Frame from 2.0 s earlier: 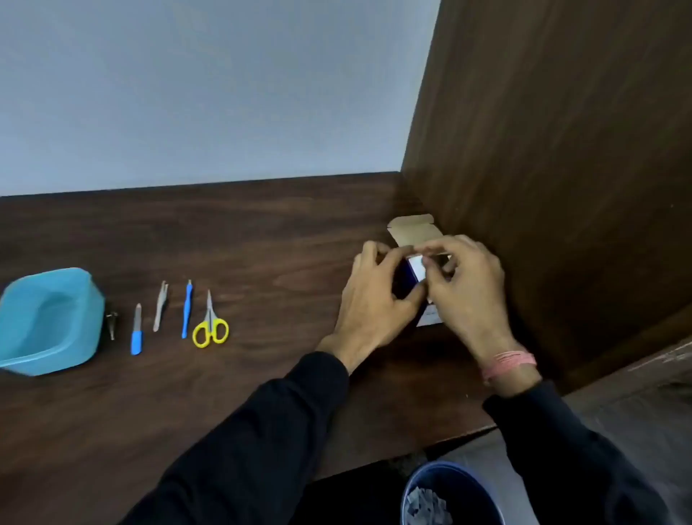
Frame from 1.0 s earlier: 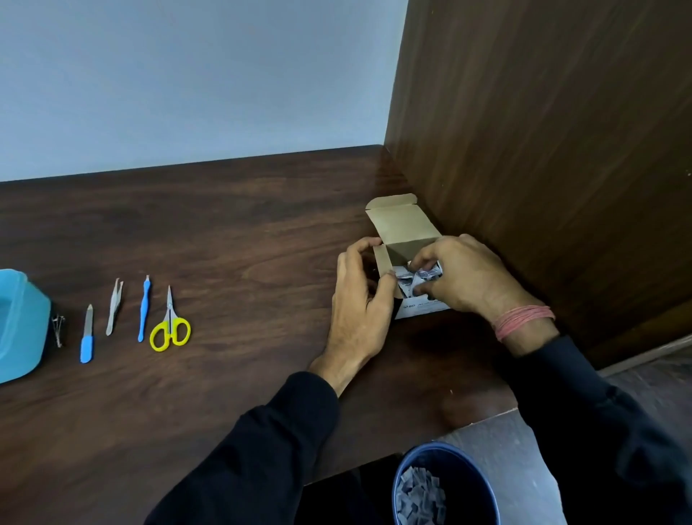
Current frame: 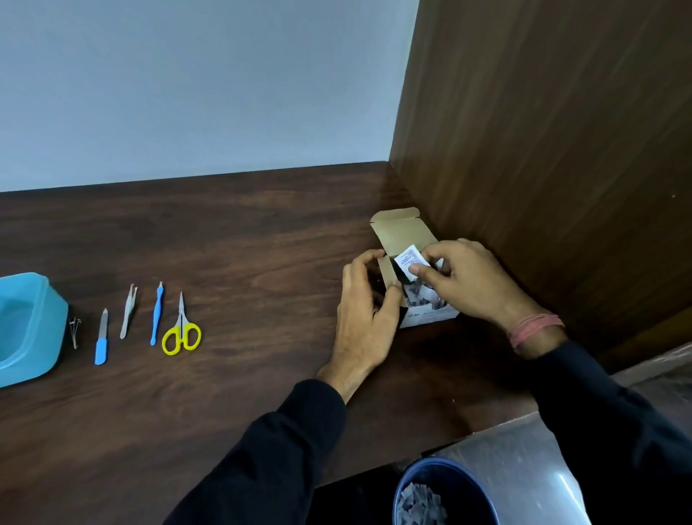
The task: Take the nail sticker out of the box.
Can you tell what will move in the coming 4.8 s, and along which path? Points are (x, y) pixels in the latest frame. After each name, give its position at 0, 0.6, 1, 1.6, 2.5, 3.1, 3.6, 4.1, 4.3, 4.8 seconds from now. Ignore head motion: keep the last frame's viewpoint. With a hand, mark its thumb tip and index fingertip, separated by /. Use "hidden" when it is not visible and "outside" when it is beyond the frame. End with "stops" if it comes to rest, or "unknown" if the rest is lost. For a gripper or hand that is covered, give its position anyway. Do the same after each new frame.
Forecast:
small white printed sachet: (411, 261) (408, 247) (407, 253) (420, 254) (406, 271) hidden hidden hidden hidden hidden
small white printed sachet: hidden hidden hidden hidden hidden hidden (423, 284) (433, 274) (444, 257) (370, 244)
left hand: (392, 283)/(381, 251) (406, 255)/(400, 248) (408, 262)/(406, 256) (437, 288)/(403, 254) (404, 283)/(387, 256) (405, 287)/(387, 256) (405, 289)/(387, 257) (410, 289)/(388, 256) (418, 279)/(399, 258) (356, 246)/(361, 244)
right hand: (414, 266)/(429, 282) (413, 248)/(412, 266) (414, 254)/(414, 264) (420, 256)/(431, 270) (430, 299)/(414, 276) (428, 294)/(399, 269) (427, 290)/(406, 281) (422, 283)/(423, 275) (437, 253)/(438, 246) (369, 237)/(370, 227)

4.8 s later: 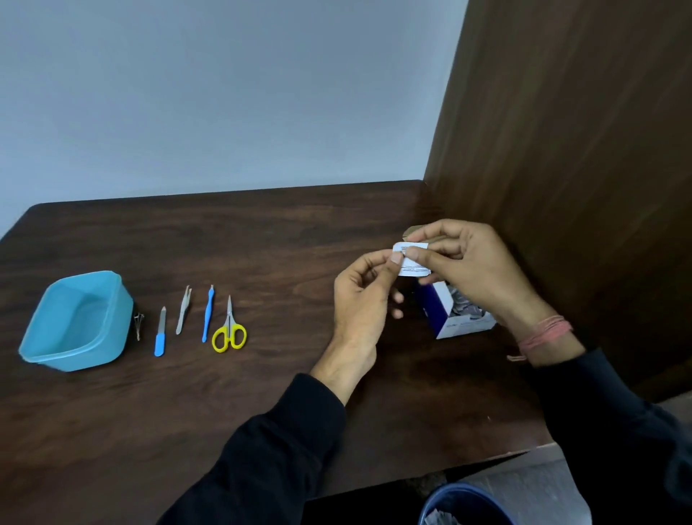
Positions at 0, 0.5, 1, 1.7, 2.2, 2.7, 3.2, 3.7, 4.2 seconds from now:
small white printed sachet: (411, 259) (304, 240) (287, 231) (290, 234) stops
left hand: (397, 260)/(401, 258) (291, 241)/(284, 242) (276, 234)/(278, 233) (279, 237)/(280, 233) (278, 238)/(281, 236) (282, 239)/(284, 236) (302, 242)/(292, 236) (293, 241)/(291, 244) (292, 243)/(291, 245)
right hand: (411, 251)/(411, 242) (321, 245)/(311, 240) (304, 234)/(290, 236) (305, 236)/(296, 236) (307, 244)/(304, 237) (308, 243)/(306, 237) (306, 244)/(321, 238) (305, 246)/(320, 249) (306, 245)/(321, 253)

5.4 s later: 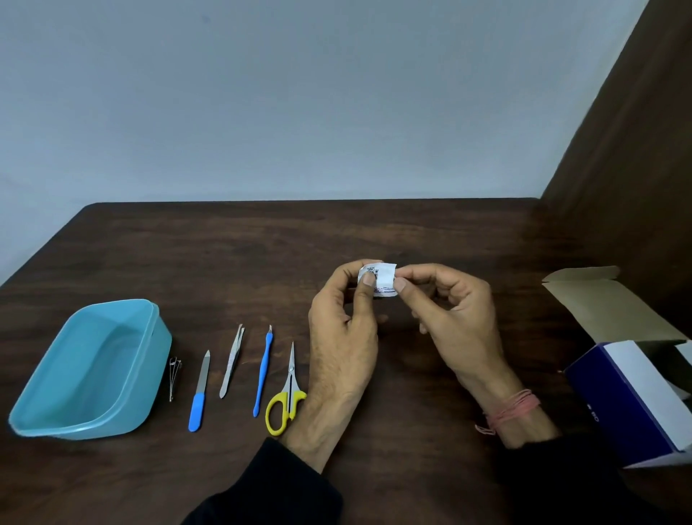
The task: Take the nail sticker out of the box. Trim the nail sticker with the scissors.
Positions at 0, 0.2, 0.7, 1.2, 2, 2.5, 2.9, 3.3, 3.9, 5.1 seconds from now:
small white printed sachet: (378, 279) (380, 279) (386, 280) (380, 276) (425, 295) (425, 296) (421, 297) (422, 299) stops
small white pad: hidden hidden hidden (399, 279) (451, 257) (434, 261) (430, 261) (427, 264) (323, 343) (392, 285)
yellow-handled scissors: (290, 392) (290, 392) (290, 392) (290, 392) (290, 392) (290, 392) (290, 392) (290, 392) (290, 392) (382, 296)
left hand: (364, 276)/(378, 269) (367, 277)/(379, 268) (371, 276)/(384, 267) (365, 272)/(377, 264) (425, 294)/(417, 268) (431, 298)/(418, 281) (424, 295)/(429, 280) (413, 297)/(414, 281) (281, 396)/(262, 390) (389, 301)/(388, 297)
right hand: (400, 284)/(398, 276) (398, 284)/(399, 276) (403, 288)/(398, 285) (408, 283)/(400, 282) (459, 259)/(460, 251) (445, 264)/(445, 261) (437, 269)/(438, 260) (432, 270)/(437, 269) (332, 345)/(328, 338) (396, 290)/(399, 290)

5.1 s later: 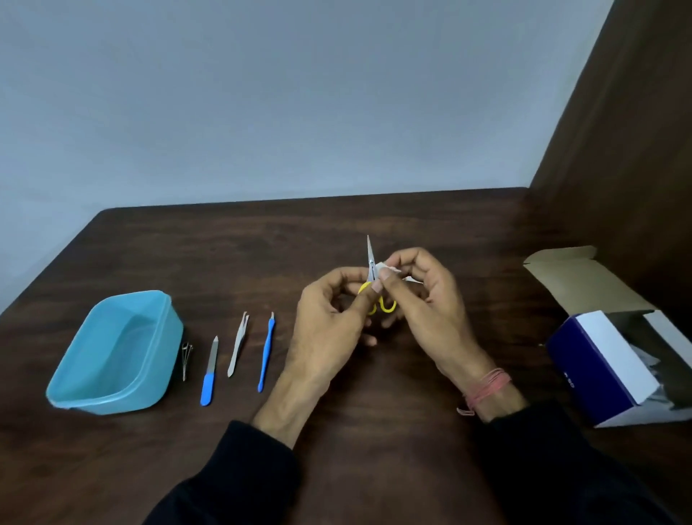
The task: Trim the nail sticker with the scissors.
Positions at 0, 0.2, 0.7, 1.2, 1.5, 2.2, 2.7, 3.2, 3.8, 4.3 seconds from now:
small white pad: (382, 270) (376, 270) (372, 276) (371, 277) (369, 279) (374, 282) (378, 285) (370, 289) (368, 295) (366, 296)
yellow-handled scissors: (374, 280) (364, 277) (363, 279) (361, 281) (360, 282) (377, 308) (381, 313) (372, 311) stops
left hand: (380, 285)/(378, 281) (369, 281)/(368, 284) (359, 278)/(369, 281) (359, 276)/(367, 290) (354, 274)/(360, 288) (376, 297)/(386, 302) (380, 305)/(392, 302) (352, 283)/(386, 298) (351, 269)/(377, 299) (356, 280)/(364, 312)
right hand: (386, 274)/(388, 274) (379, 274)/(383, 274) (376, 278)/(377, 272) (377, 279)/(378, 268) (375, 283)/(377, 274) (382, 284)/(383, 276) (385, 289)/(387, 283) (382, 295)/(380, 286) (379, 299)/(376, 293) (375, 300)/(375, 295)

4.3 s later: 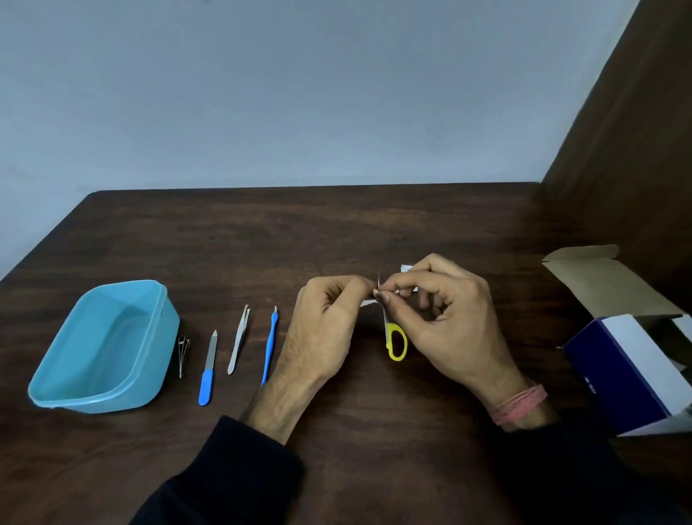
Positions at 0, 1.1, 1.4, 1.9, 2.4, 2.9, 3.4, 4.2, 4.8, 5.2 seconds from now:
small white pad: (377, 292) (382, 288) (383, 290) (383, 299) (379, 308) (379, 308) (377, 313) (371, 313) (372, 315) (379, 322)
yellow-handled scissors: (384, 310) (384, 315) (386, 318) (386, 315) (381, 309) (375, 302) (373, 299) (372, 295) (368, 288) (366, 285)
left hand: (369, 275)/(375, 309) (353, 275)/(391, 303) (356, 275)/(396, 304) (364, 269)/(394, 308) (367, 277)/(382, 307) (374, 276)/(386, 292) (373, 274)/(388, 287) (372, 274)/(388, 286) (363, 271)/(378, 277) (376, 283)/(378, 293)
right hand: (387, 297)/(387, 291) (391, 293)/(392, 288) (394, 295)/(394, 289) (392, 302)/(391, 293) (391, 309)/(390, 301) (388, 307)/(390, 301) (385, 314)/(386, 309) (384, 315)/(386, 313) (381, 323)/(385, 321) (386, 326)/(390, 323)

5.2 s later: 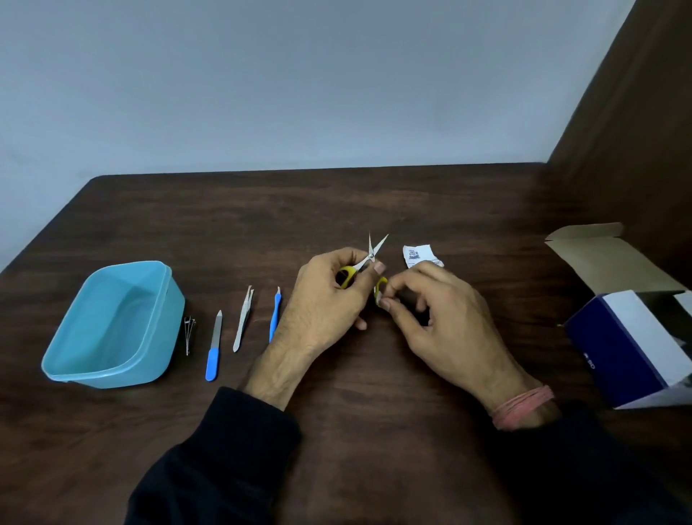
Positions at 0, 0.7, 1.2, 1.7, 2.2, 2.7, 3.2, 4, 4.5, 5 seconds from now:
small white pad: (381, 301) (380, 281) (387, 270) (383, 271) (388, 262) (397, 265) (386, 253) (402, 245) (409, 252) (399, 260)
yellow-handled scissors: (368, 265) (367, 266) (366, 262) (366, 263) (363, 258) (350, 248) (362, 251) (356, 246) (374, 253) (368, 251)
left hand: (378, 263)/(380, 273) (375, 266)/(379, 272) (374, 264)/(379, 268) (373, 257)/(375, 270) (367, 252)/(374, 267) (353, 240)/(359, 258) (363, 248)/(376, 260) (354, 245)/(368, 248) (375, 252)/(387, 255) (369, 250)/(380, 256)
right hand: (388, 305)/(392, 302) (391, 283)/(394, 280) (399, 274)/(400, 275) (394, 275)/(392, 262) (398, 271)/(396, 261) (400, 269)/(400, 260) (400, 264)/(403, 258) (410, 255)/(414, 252) (408, 259)/(422, 261) (410, 264)/(400, 241)

